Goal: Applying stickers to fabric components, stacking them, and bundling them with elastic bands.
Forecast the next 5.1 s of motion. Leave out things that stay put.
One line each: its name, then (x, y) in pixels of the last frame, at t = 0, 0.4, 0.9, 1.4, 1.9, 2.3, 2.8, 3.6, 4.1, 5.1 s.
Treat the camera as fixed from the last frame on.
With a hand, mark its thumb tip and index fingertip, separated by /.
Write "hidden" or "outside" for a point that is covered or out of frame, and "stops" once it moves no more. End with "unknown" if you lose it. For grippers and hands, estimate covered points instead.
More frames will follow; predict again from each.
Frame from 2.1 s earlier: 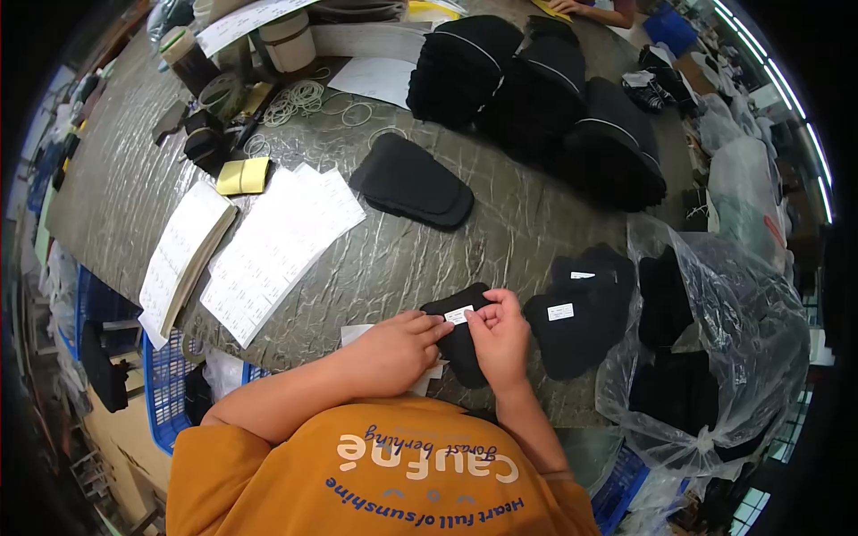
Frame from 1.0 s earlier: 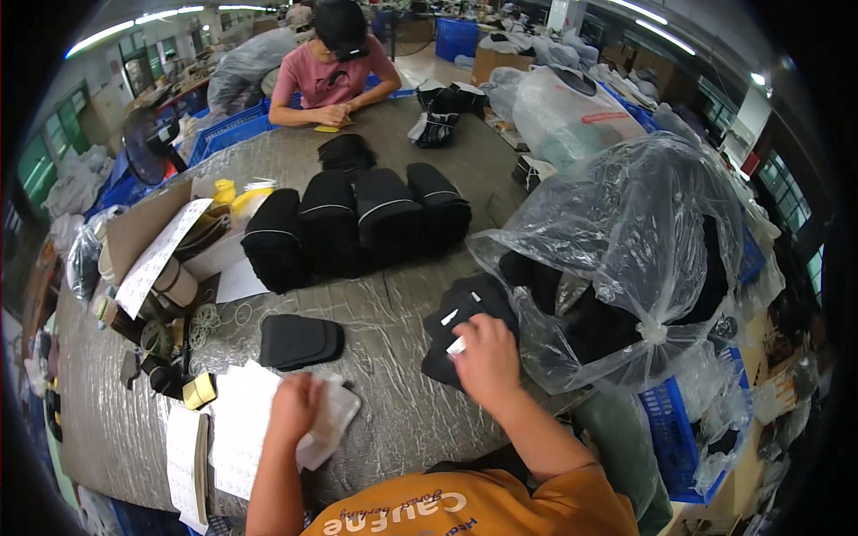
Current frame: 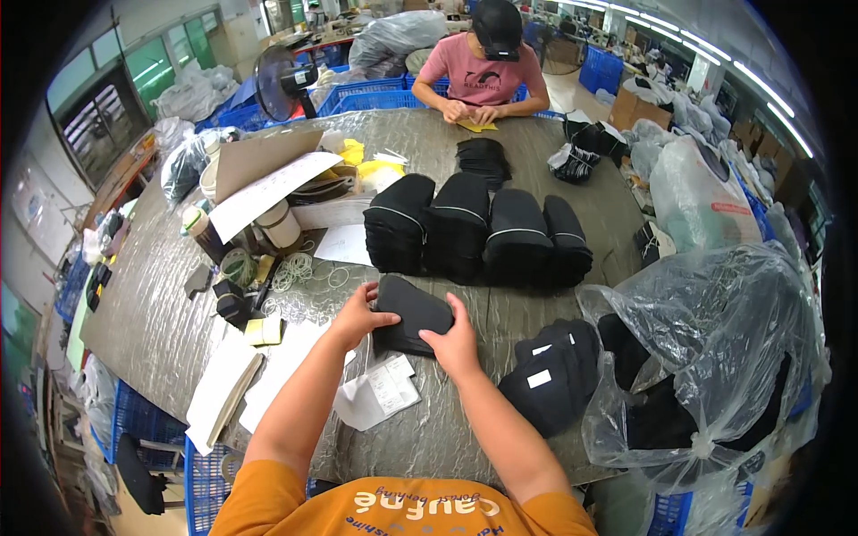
stack of plain black fabric pieces: (412, 314) (434, 350) (474, 376) (468, 428) (470, 438) stops
white sticker backing sheet: (377, 393) (377, 393) (384, 395) (379, 412) (394, 436) (352, 443) (380, 426) (383, 426) (393, 422) (432, 446)
black fabric piece: hidden hidden hidden hidden hidden (469, 434) (469, 434) (469, 434) (475, 432) (535, 395)
left hand: (395, 314)/(381, 287) (420, 361)/(427, 320) (389, 368)/(383, 333) (388, 392)/(383, 385) (407, 413)/(401, 413) (430, 468)/(431, 457) (437, 464)/(433, 455) (442, 461)/(440, 451) (460, 449)/(456, 438) (434, 424)/(418, 428)
right hand: (419, 334)/(448, 294) (441, 377)/(454, 335) (469, 387)/(480, 359) (460, 424)/(470, 391) (428, 420)/(431, 422) (492, 415)/(494, 413) (479, 417)/(480, 419) (485, 415)/(496, 404) (489, 407)/(495, 405) (444, 431)/(446, 423)

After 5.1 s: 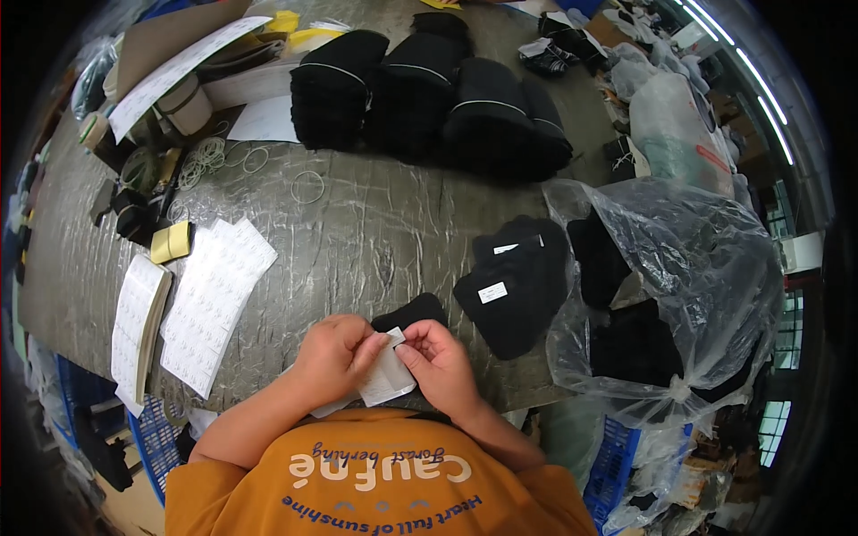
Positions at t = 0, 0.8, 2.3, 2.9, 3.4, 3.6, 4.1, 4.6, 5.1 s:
white sticker backing sheet: (385, 373) (310, 371) (370, 376) (375, 386) (364, 353) (360, 361) (358, 366) (369, 396) (368, 398)
black fabric piece: (416, 315) (416, 315) (418, 345) (498, 316) stops
left hand: (383, 342)/(364, 347) (394, 396)/(383, 384) (402, 366)/(399, 360) (388, 364)/(384, 353) (377, 335)/(365, 326) (373, 333)/(357, 337) (369, 335)/(359, 335) (380, 376)/(382, 362) (380, 377)/(374, 368)
right hand: (395, 349)/(396, 338) (435, 325)/(436, 326) (437, 313)/(446, 308) (519, 290)/(532, 279) (387, 354)/(397, 327) (389, 354)/(402, 325) (396, 358)/(402, 346) (444, 323)/(447, 323) (424, 327)/(425, 328)

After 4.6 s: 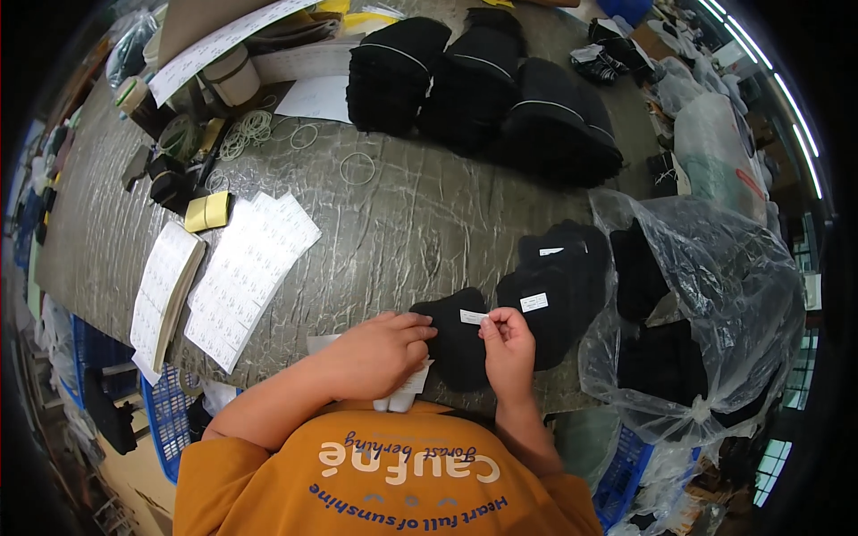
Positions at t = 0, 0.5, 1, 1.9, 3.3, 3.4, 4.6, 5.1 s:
white sticker backing sheet: (399, 386) (398, 387) (399, 387) (326, 327) (392, 386) (391, 387) (342, 350) (350, 340)
black fabric piece: (456, 339) (456, 339) (456, 339) (455, 335) (537, 313) stops
left hand: (413, 367)/(416, 353) (413, 367)/(407, 358) (413, 364)/(415, 352) (415, 360)/(417, 350) (408, 367)/(402, 355) (410, 366)/(402, 353) (406, 372)/(415, 354) (432, 355)/(425, 346)
right hand: (481, 319)/(484, 320) (460, 321)/(461, 322) (460, 318)/(469, 310) (478, 311)/(484, 309) (469, 313)/(472, 311) (464, 316)/(466, 314) (451, 316)/(467, 301) (465, 304)/(476, 295)

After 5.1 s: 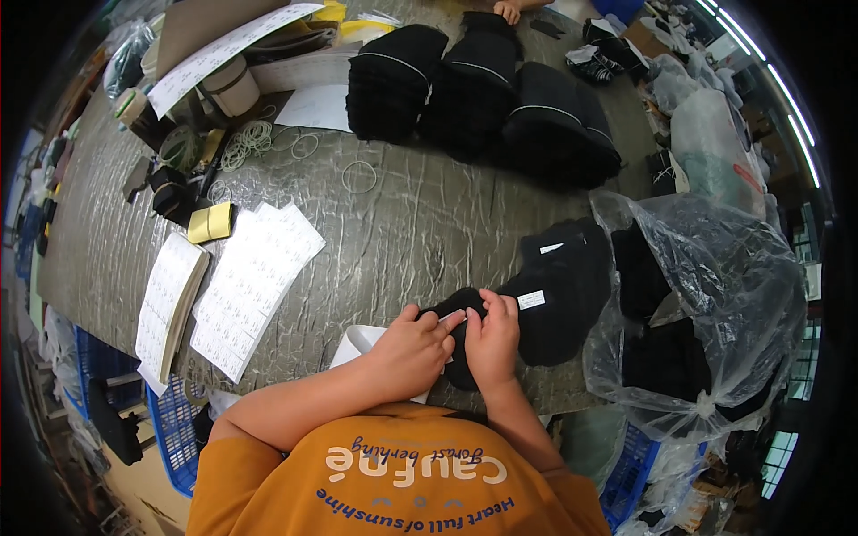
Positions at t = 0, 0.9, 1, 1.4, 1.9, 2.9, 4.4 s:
stack of plain black fabric pieces: (456, 348) (456, 348) (456, 348) (470, 311) (442, 343) stops
white sticker backing sheet: (358, 347) (422, 382) (425, 383) (418, 360) (439, 381) (415, 341) (415, 366)
black fabric piece: (456, 339) (533, 324) (537, 320) (546, 319) (531, 316) (528, 319) (547, 318)
left hand: (440, 360)/(432, 351) (425, 369)/(428, 356) (430, 366)/(431, 353) (408, 338)/(398, 337) (451, 367)/(444, 357) (497, 355)/(491, 344) (410, 331)/(403, 333)
right hand: (471, 309)/(482, 300) (559, 300)/(567, 295) (562, 301)/(572, 293) (438, 349)/(445, 331) (533, 316)/(539, 303) (535, 303)/(539, 298) (431, 346)/(435, 340)

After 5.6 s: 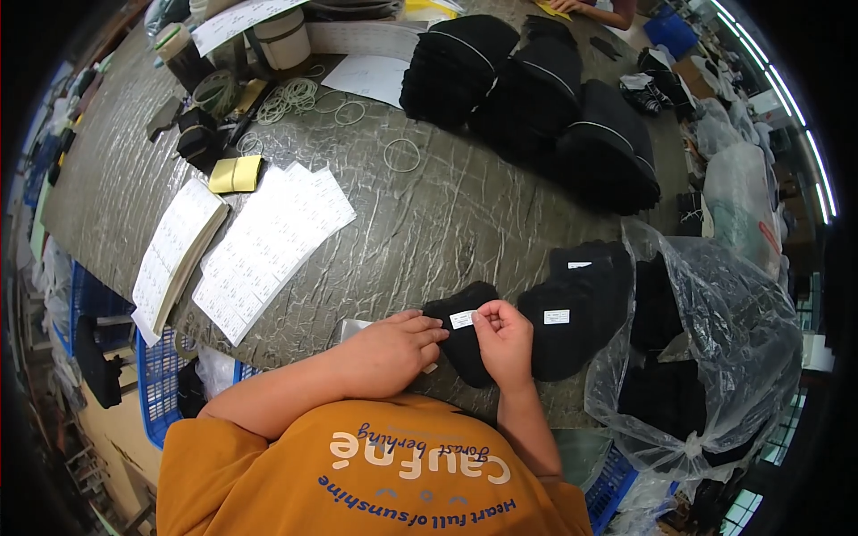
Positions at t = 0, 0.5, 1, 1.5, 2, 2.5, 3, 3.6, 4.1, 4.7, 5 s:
white sticker backing sheet: (357, 332) (359, 334) (363, 334) (380, 353) (407, 370) (426, 362) (405, 377) (405, 378) (411, 375) (408, 373) (377, 339)
black fabric piece: (463, 335) (463, 335) (472, 336) (470, 337) (480, 330) (556, 334) stops
left hand: (426, 372)/(418, 359) (426, 367)/(427, 353) (438, 363)/(434, 348) (424, 357)/(425, 345) (419, 355)/(416, 348) (436, 332)/(422, 330) (410, 363)/(406, 354) (413, 360)/(415, 349) (416, 361)/(418, 351) (424, 353)/(423, 346) (427, 348)/(429, 339)
right hand: (473, 315)/(476, 317) (473, 313)/(489, 307) (489, 305)/(498, 297) (492, 305)/(500, 307) (517, 304)/(524, 307) (468, 329)/(468, 323) (487, 315)/(487, 317) (468, 313)/(470, 315) (466, 313)/(480, 302) (482, 313)/(495, 300) (479, 310)/(491, 304)

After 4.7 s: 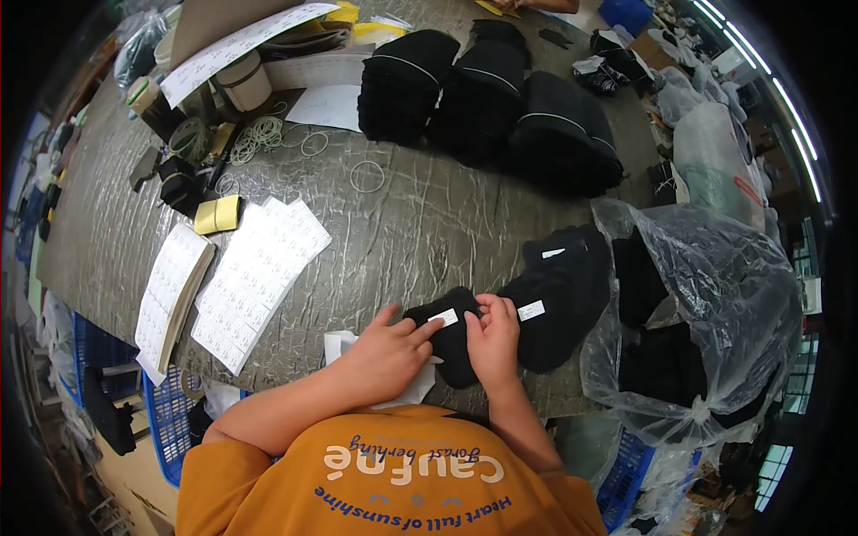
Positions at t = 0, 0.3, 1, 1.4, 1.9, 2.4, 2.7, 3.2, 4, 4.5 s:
stack of plain black fabric pieces: (450, 346) (450, 346) (450, 346) (450, 346) (450, 346) (377, 251) (360, 251) stops
white sticker backing sheet: (402, 382) (368, 353) (366, 360) (382, 349) (467, 366) hidden hidden hidden hidden hidden
black fabric piece: (450, 338) (451, 337) (501, 337) (531, 326) (529, 324) (529, 324) (529, 324) (524, 308) hidden hidden
stack of labelled black fabric pieces: (552, 300) (552, 300) (552, 300) (552, 300) (552, 300) (552, 300) (549, 306) (533, 299) (479, 322) (452, 318)
left hand: (414, 360)/(413, 354) (417, 355)/(418, 347) (407, 359)/(401, 351) (416, 353)/(415, 343) (435, 373)/(433, 348) (415, 324)/(423, 314) (487, 356)/(478, 348) (502, 323)/(493, 324) (451, 345)/(499, 295) (403, 288)/(425, 262)
right hand: (466, 315)/(477, 300) (463, 313)/(473, 305) (522, 310)/(528, 302) (543, 322)/(557, 309) (512, 355)/(509, 341) (566, 450)/(574, 447) (582, 281)/(606, 268) (532, 296)/(580, 250) (455, 345)/(523, 281) (447, 353)/(512, 289)

